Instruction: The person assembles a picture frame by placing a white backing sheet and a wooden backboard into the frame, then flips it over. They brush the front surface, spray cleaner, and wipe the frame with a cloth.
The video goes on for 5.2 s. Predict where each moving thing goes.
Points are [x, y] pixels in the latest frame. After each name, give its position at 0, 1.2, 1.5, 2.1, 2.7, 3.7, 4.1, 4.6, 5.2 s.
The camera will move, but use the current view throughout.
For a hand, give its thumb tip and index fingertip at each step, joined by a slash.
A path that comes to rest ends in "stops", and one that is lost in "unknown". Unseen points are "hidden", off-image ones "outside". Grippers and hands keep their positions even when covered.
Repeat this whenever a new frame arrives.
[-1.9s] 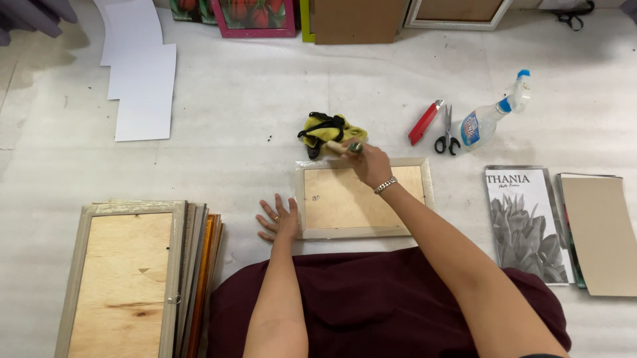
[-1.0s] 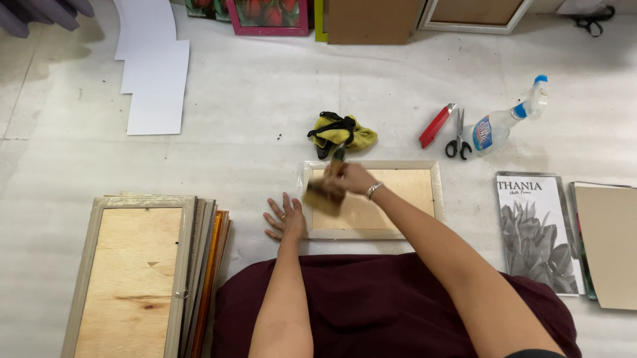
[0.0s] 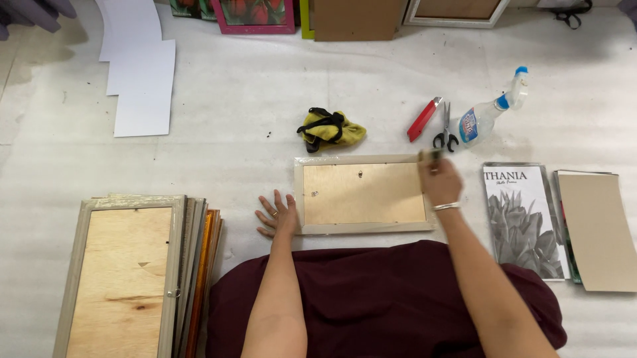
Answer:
beige picture frame with gold trim: [364, 194] [364, 194] [364, 194] [364, 194] [364, 194] [365, 191] [363, 193] [369, 165] [368, 176]
wide wooden paintbrush: [431, 161] [394, 194] [315, 215] [437, 192] [461, 181] stops
left hand: [288, 193]/[274, 192] [286, 193]/[275, 191] [283, 193]/[275, 190] [285, 192]/[274, 190] [288, 190]/[273, 189] [305, 204]/[285, 193] [307, 200]/[286, 191] [301, 180]/[285, 164] [274, 175]/[284, 173]
right hand: [423, 161]/[431, 164] [389, 200]/[394, 185] [307, 217]/[313, 207] [433, 190]/[442, 188] [457, 194]/[449, 188] [414, 198]/[429, 182] [418, 194]/[430, 183] [454, 160]/[450, 155] [454, 169]/[446, 167]

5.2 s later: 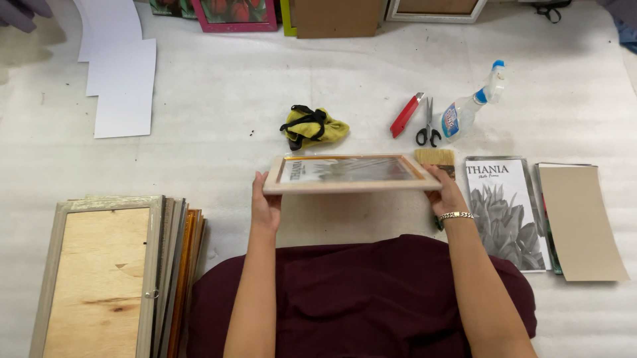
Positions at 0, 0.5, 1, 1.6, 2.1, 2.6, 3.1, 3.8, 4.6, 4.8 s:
beige picture frame with gold trim: [351, 173] [348, 187] stops
wide wooden paintbrush: [438, 165] [438, 165] [438, 165] [438, 165] [438, 165] [438, 180] [447, 168] [430, 180] [413, 134] [351, 188]
left hand: [255, 173]/[267, 171] [270, 201]/[261, 200] [270, 202]/[274, 197] [283, 202]/[278, 204] [280, 207]/[274, 210] [285, 204]/[265, 198] [284, 195]/[251, 194] stops
right hand: [436, 165]/[429, 164] [412, 185]/[417, 183] [412, 187]/[416, 186] [408, 190]/[414, 185] [407, 192]/[415, 186] [440, 204]/[459, 205] [459, 190]/[479, 182] [422, 185]/[433, 176] [414, 142]/[427, 143] [363, 192]/[375, 197]

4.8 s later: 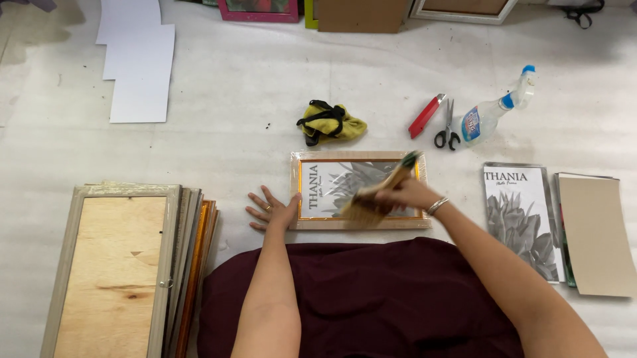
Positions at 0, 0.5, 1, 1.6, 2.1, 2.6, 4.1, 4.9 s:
wide wooden paintbrush: [376, 195] [395, 144] [377, 145] [352, 143] [322, 179] [317, 208] [346, 173] [446, 180]
left hand: [298, 193]/[261, 187] [297, 193]/[260, 187] [297, 194]/[260, 187] [297, 194]/[261, 187] [284, 188]/[261, 190] stops
right hand: [376, 194]/[387, 199] [389, 144]/[399, 150] [373, 147]/[384, 152] [345, 141]/[359, 142] [317, 172]/[329, 186] [312, 203]/[321, 203] [341, 178]/[349, 171] [437, 187]/[444, 177]

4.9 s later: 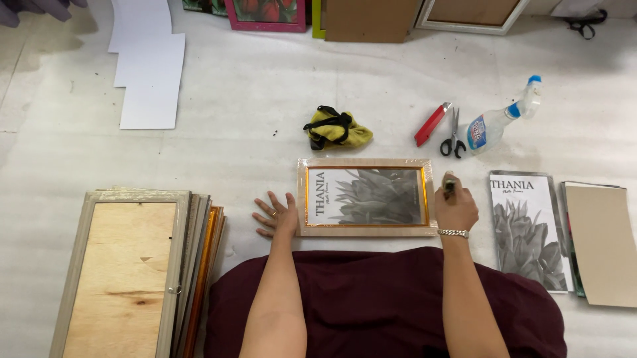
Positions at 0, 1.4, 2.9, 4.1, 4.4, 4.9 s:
wide wooden paintbrush: [450, 184] [382, 211] [432, 149] [339, 178] [340, 164] [321, 188]
right hand: [441, 191]/[448, 182] [375, 223]/[379, 203] [424, 155]/[436, 146] [338, 178]/[344, 170] [340, 164]/[350, 170] [319, 189]/[330, 191]

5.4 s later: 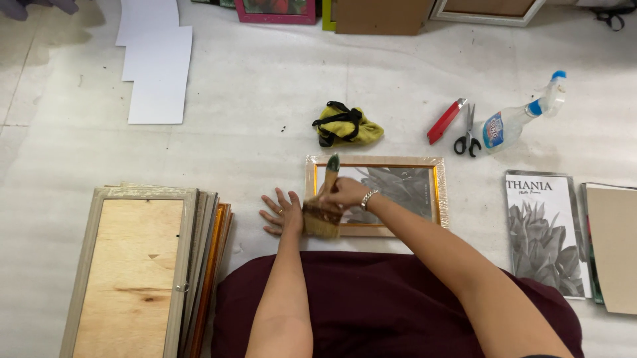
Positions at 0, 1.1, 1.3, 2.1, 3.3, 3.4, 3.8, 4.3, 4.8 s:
wide wooden paintbrush: [324, 206] [476, 188] [471, 192] stops
clear spray bottle with blue nozzle: [516, 120] [516, 120] [516, 120] [515, 123] [439, 212] [443, 205] [525, 139] [515, 136] [515, 136]
right hand: [322, 204]/[331, 203] [474, 197]/[464, 192] [472, 203]/[459, 199] [523, 108]/[541, 110] [403, 204]/[411, 197] [413, 191]/[417, 190] [533, 122]/[552, 111] [529, 150]/[537, 144] [339, 142]/[338, 140]

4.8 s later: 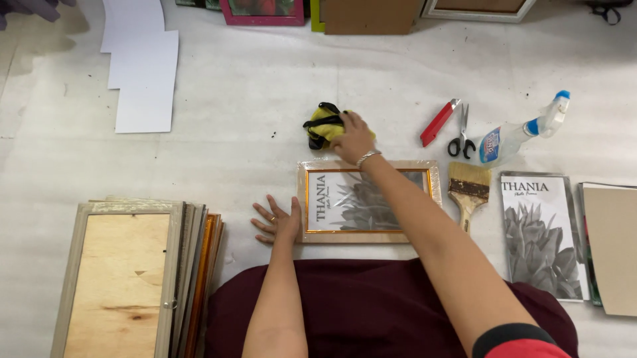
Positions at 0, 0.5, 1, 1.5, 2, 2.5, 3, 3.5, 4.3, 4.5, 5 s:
yellow cloth with black trim: [335, 127] [338, 125] [366, 203] [350, 195] [433, 210] [336, 218] [406, 194] [316, 201] [377, 174] [327, 175] [403, 188]
right hand: [333, 147]/[332, 145] [332, 140]/[321, 136] [391, 238]/[389, 231] [336, 209]/[346, 190] [421, 217]/[431, 198] [324, 238]/[326, 215] [395, 202]/[404, 188] [308, 216]/[302, 194] [364, 181]/[374, 160] [315, 189]/[316, 168] [398, 199]/[396, 178]

